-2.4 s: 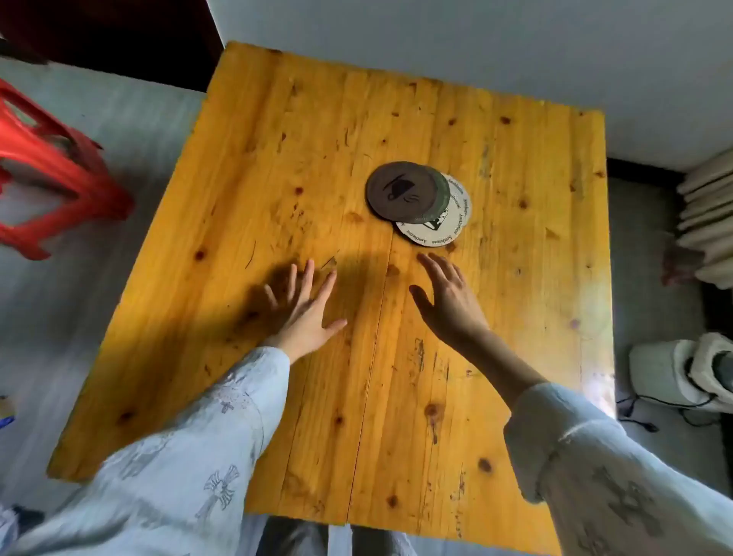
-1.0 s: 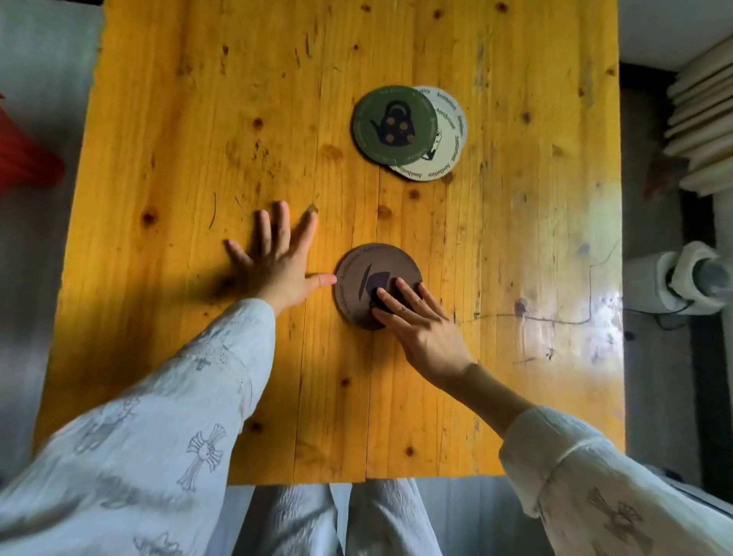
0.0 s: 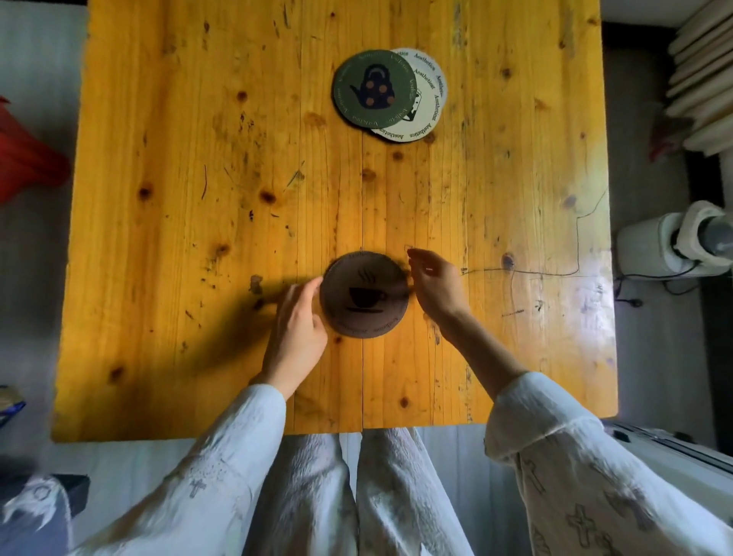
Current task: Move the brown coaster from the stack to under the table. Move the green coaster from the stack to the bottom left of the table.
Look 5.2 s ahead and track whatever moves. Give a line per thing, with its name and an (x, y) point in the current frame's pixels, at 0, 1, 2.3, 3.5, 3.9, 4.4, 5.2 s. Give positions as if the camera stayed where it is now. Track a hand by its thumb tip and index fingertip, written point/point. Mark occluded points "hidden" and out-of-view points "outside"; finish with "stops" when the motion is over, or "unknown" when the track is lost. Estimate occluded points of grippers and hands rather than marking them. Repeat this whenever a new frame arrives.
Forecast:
brown coaster with coffee cup print: (364, 295) (366, 368) (363, 383) stops
left hand: (309, 313)/(319, 270) (320, 369)/(343, 327) (324, 338)/(340, 307) (531, 286)/(510, 246) outside/(718, 268) outside (591, 144)/(545, 145)
right hand: (413, 259)/(407, 249) (406, 340)/(389, 327) (413, 321)/(400, 322) (647, 312)/(636, 286) outside outside (646, 44)/(613, 47)

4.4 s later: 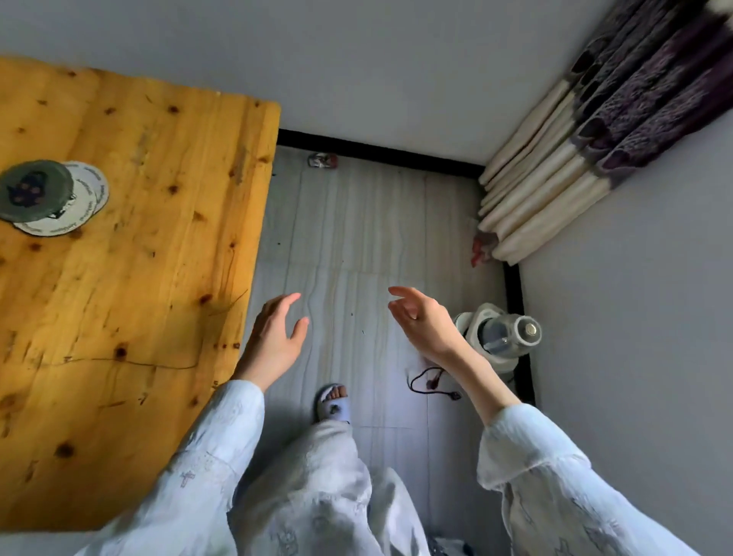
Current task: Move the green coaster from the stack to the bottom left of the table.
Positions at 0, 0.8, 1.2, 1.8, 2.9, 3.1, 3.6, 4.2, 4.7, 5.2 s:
green coaster with teapot print: (32, 190) (32, 190) (32, 190) (30, 189) (165, 248) (169, 252) (195, 268) (210, 270) stops
left hand: (304, 316)/(297, 293) (178, 254)/(150, 250) (156, 278)/(76, 279) (164, 294)/(73, 294) (161, 261)/(117, 239) (171, 281)/(127, 264) (201, 303)/(165, 287) (214, 301)/(179, 288) (215, 301)/(182, 285) (212, 296)/(185, 289)
right hand: (391, 303)/(388, 290) (201, 183)/(193, 182) (116, 191)/(102, 187) (52, 202)/(38, 198) (188, 217)/(179, 224) (180, 221)/(167, 227) (193, 232)/(195, 246) (204, 232)/(213, 247) (206, 232)/(215, 246) (207, 230)/(205, 234)

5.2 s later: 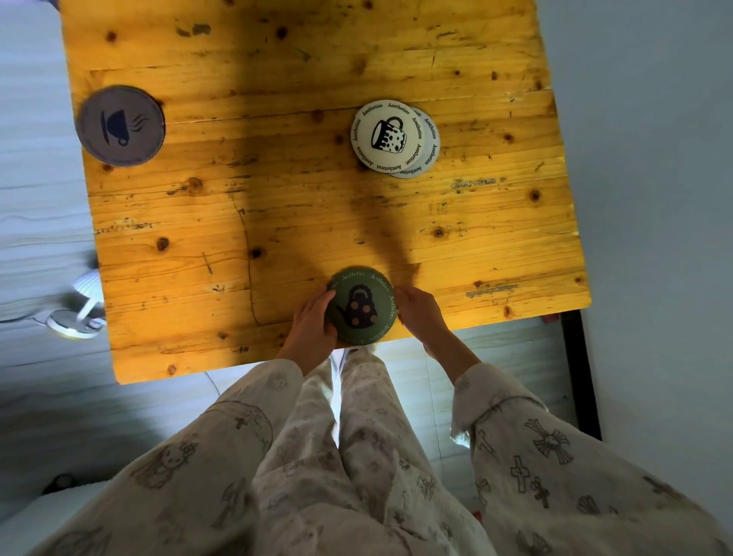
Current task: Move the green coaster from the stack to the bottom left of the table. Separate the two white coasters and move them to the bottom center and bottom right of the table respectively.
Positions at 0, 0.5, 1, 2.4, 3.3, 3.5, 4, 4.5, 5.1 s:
cream-white coaster with mug print: (387, 136) (387, 136) (387, 136) (387, 136) (381, 143) (388, 141) (468, 110) (481, 108) (495, 84)
left hand: (328, 323)/(331, 289) (391, 284)/(391, 256) (575, 348)/(573, 319) (496, 198)/(431, 166) (490, 202)/(424, 170) (490, 202)/(424, 170) (490, 201)/(423, 170) (486, 153)/(453, 124) (502, 115)/(471, 100)
right hand: (398, 293)/(390, 302) (499, 314)/(485, 310) (681, 371)/(656, 359) (529, 133)/(511, 131) (390, 106)/(379, 105) (400, 103)/(388, 101) (475, 71)/(459, 71) (508, 80)/(488, 78) (505, 42)/(484, 44)

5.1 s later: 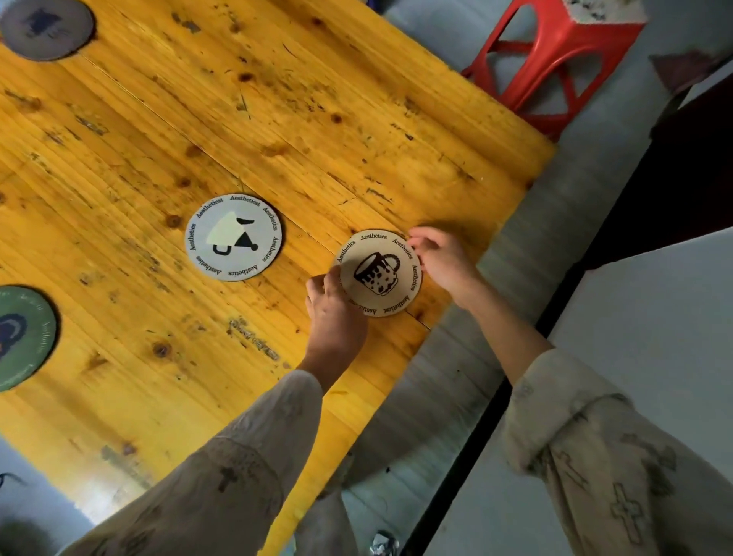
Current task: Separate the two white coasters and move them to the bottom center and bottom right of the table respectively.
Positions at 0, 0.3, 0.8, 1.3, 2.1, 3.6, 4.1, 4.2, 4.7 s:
cream-white coaster with mug print: (378, 273) (384, 281) (395, 294) (397, 297) stops
gray-white coaster with kettle print: (234, 237) (234, 237) (234, 237) (234, 237) (234, 237) (252, 217) (297, 162) (302, 155) (323, 122)
left hand: (343, 303)/(336, 264) (350, 314)/(340, 271) (358, 329)/(352, 285) (360, 333)/(354, 289) (341, 325)/(324, 289) (275, 260)/(226, 212) (270, 192)/(241, 145) (271, 180)/(245, 145) (331, 158)/(295, 108)
right hand: (419, 245)/(405, 232) (425, 250)/(408, 239) (429, 253)/(416, 248) (431, 263)/(418, 255) (398, 245)/(388, 231) (261, 174)/(248, 164) (327, 138)/(325, 139) (334, 133)/(331, 136) (377, 93)/(368, 88)

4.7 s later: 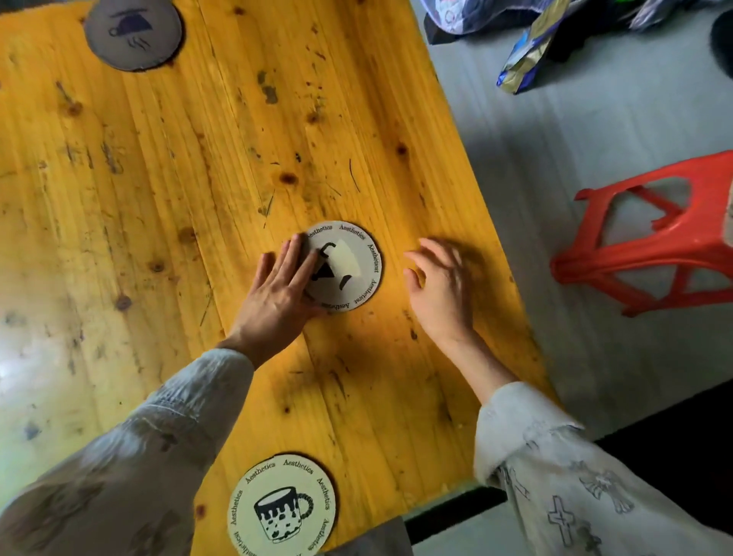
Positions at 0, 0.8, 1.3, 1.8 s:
gray-white coaster with kettle print: (338, 266) (399, 228) (432, 212) (442, 208)
left hand: (321, 310)/(313, 244) (382, 269)/(391, 207) (416, 251)/(426, 188) (423, 246)/(436, 184)
right hand: (408, 272)/(405, 255) (446, 284)/(459, 254) stops

